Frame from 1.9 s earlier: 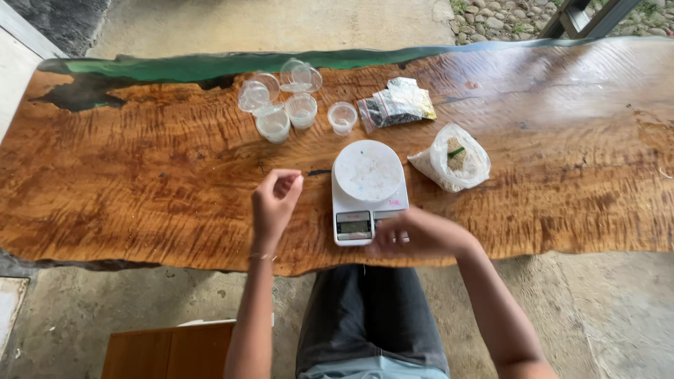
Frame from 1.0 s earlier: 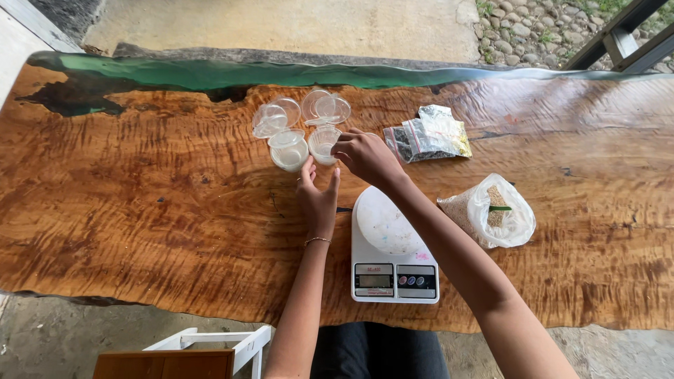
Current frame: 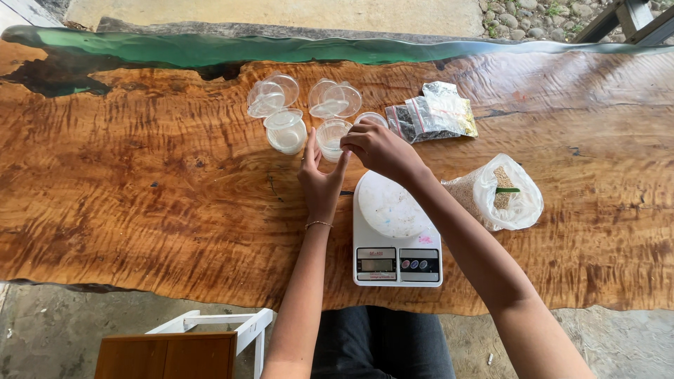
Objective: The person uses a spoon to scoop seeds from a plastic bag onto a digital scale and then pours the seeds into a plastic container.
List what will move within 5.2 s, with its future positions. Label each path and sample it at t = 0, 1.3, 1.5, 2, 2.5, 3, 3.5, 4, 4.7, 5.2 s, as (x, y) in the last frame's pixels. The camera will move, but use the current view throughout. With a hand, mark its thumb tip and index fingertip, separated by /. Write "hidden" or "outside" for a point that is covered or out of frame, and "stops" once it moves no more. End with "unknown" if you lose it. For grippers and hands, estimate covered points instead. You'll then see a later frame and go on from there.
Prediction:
clear plastic cup with hinged lid: (334, 138) (385, 148) (408, 169) (399, 196) stops
left hand: (351, 152)/(312, 128) (337, 168)/(309, 151) (346, 194)/(335, 169) (406, 215)/(388, 173) (377, 234)/(361, 188) (380, 292)/(364, 233) (381, 291)/(364, 233) (380, 292)/(363, 234) (375, 291)/(353, 237) (367, 290)/(359, 242)
right hand: (346, 148)/(346, 151) (398, 169)/(395, 172) (424, 193)/(419, 194) (414, 214)/(406, 215) (439, 254)/(431, 235) (417, 292)/(410, 265) (420, 291)/(410, 266) (415, 287)/(410, 266) (421, 291)/(447, 244) (526, 234)/(531, 230)

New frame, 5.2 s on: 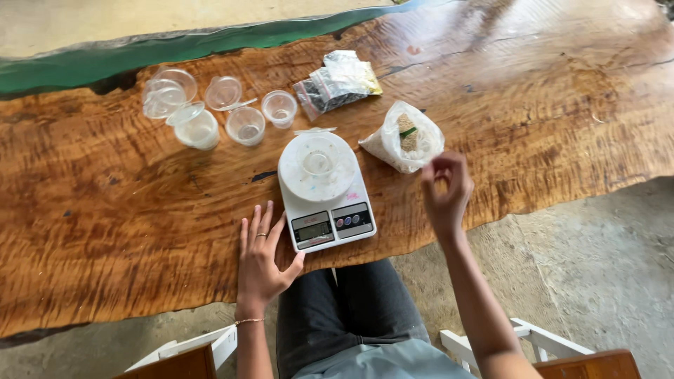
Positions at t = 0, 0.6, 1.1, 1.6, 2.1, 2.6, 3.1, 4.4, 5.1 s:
white plastic bag of seeds: (405, 138) (400, 141) (388, 149) stops
green plastic spoon: (408, 133) (408, 133) (408, 133) (397, 139) (387, 145) (401, 142) (412, 142) (408, 137) (327, 150)
left hand: (306, 255)/(287, 213) (302, 251)/(287, 212) (303, 251)/(287, 213) (304, 254)/(287, 216) (266, 232)/(275, 211) stops
right hand: (429, 166)/(432, 161) (432, 123)/(417, 119) (416, 131)/(401, 125) (382, 139)/(379, 128) (395, 141)/(391, 140) (418, 132)/(409, 138) (443, 137)/(430, 140) (446, 129)/(433, 133) (360, 146)/(349, 147)

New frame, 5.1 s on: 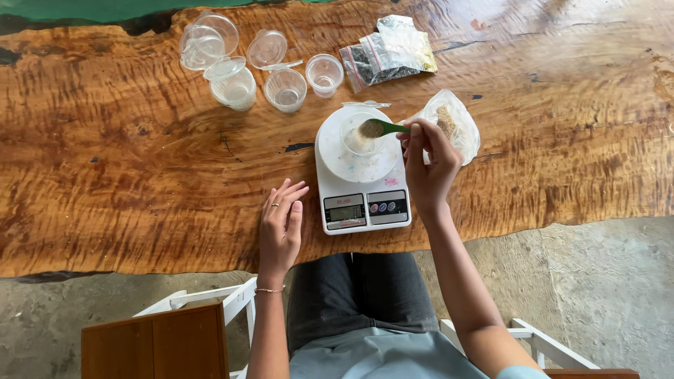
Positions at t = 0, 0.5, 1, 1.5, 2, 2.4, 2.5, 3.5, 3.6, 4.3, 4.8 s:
green plastic spoon: (385, 127) (382, 131) (419, 128) (470, 131) (461, 143) (469, 136) (468, 136) (468, 139) (471, 138) (478, 134) (415, 125)
right hand: (417, 127)/(405, 126) (410, 134)/(396, 134) (464, 125)/(450, 125) (493, 145)/(478, 141) (481, 140)/(468, 142) (495, 140)/(482, 138) (496, 140)/(483, 138) (502, 138)/(487, 139) (509, 139)/(495, 139) (518, 136)/(504, 135) (456, 118)/(443, 120)

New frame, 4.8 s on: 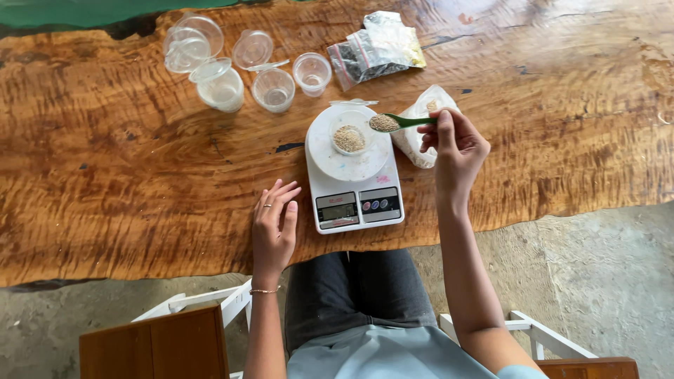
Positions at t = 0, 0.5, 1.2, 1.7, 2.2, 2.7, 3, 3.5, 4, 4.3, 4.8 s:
green plastic spoon: (403, 122) (377, 122) (416, 126) (455, 125) (445, 134) (458, 133) (460, 132) (461, 131) (465, 126) (447, 119) (376, 126)
right hand: (444, 114)/(431, 116) (407, 122)/(396, 121) (458, 129)/(445, 127) (484, 133)/(475, 129) (469, 131)/(456, 133) (486, 133)/(472, 134) (496, 133)/(482, 133) (499, 132)/(486, 132) (505, 128)/(492, 128) (491, 119)/(478, 118) (407, 126)/(394, 126)

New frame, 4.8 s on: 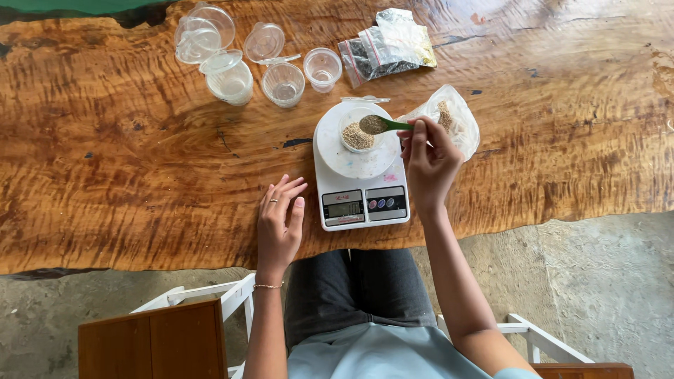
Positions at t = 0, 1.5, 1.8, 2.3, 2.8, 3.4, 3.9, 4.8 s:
green plastic spoon: (388, 124) (472, 119) (456, 134) (467, 136) (472, 130) (472, 132) (475, 132) (385, 125)
right hand: (419, 125)/(406, 125) (512, 132)/(499, 128) (489, 136)/(477, 137) (496, 135)/(482, 135) (509, 132)/(495, 131) (510, 134)/(497, 133) (515, 134)/(501, 133) (421, 121)/(408, 123)

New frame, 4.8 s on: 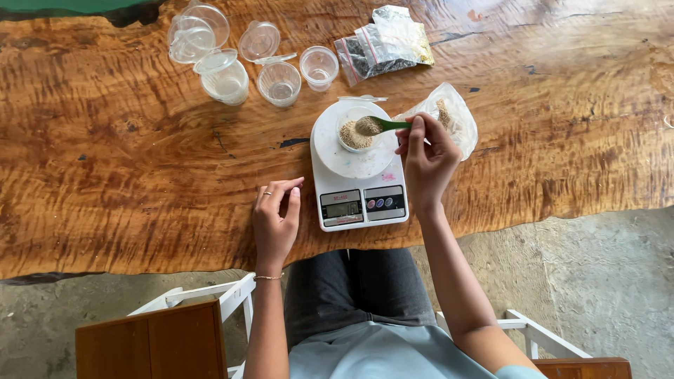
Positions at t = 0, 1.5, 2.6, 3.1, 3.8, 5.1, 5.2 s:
green plastic spoon: (383, 125) (377, 121) (409, 127) (412, 127) (460, 125) (471, 137) (473, 136)
right hand: (419, 120)/(406, 122) (412, 129)/(397, 130) (450, 138)/(436, 130) (457, 134)/(443, 128) (486, 142)/(477, 138) (503, 142)/(490, 139) (509, 142)/(497, 139)

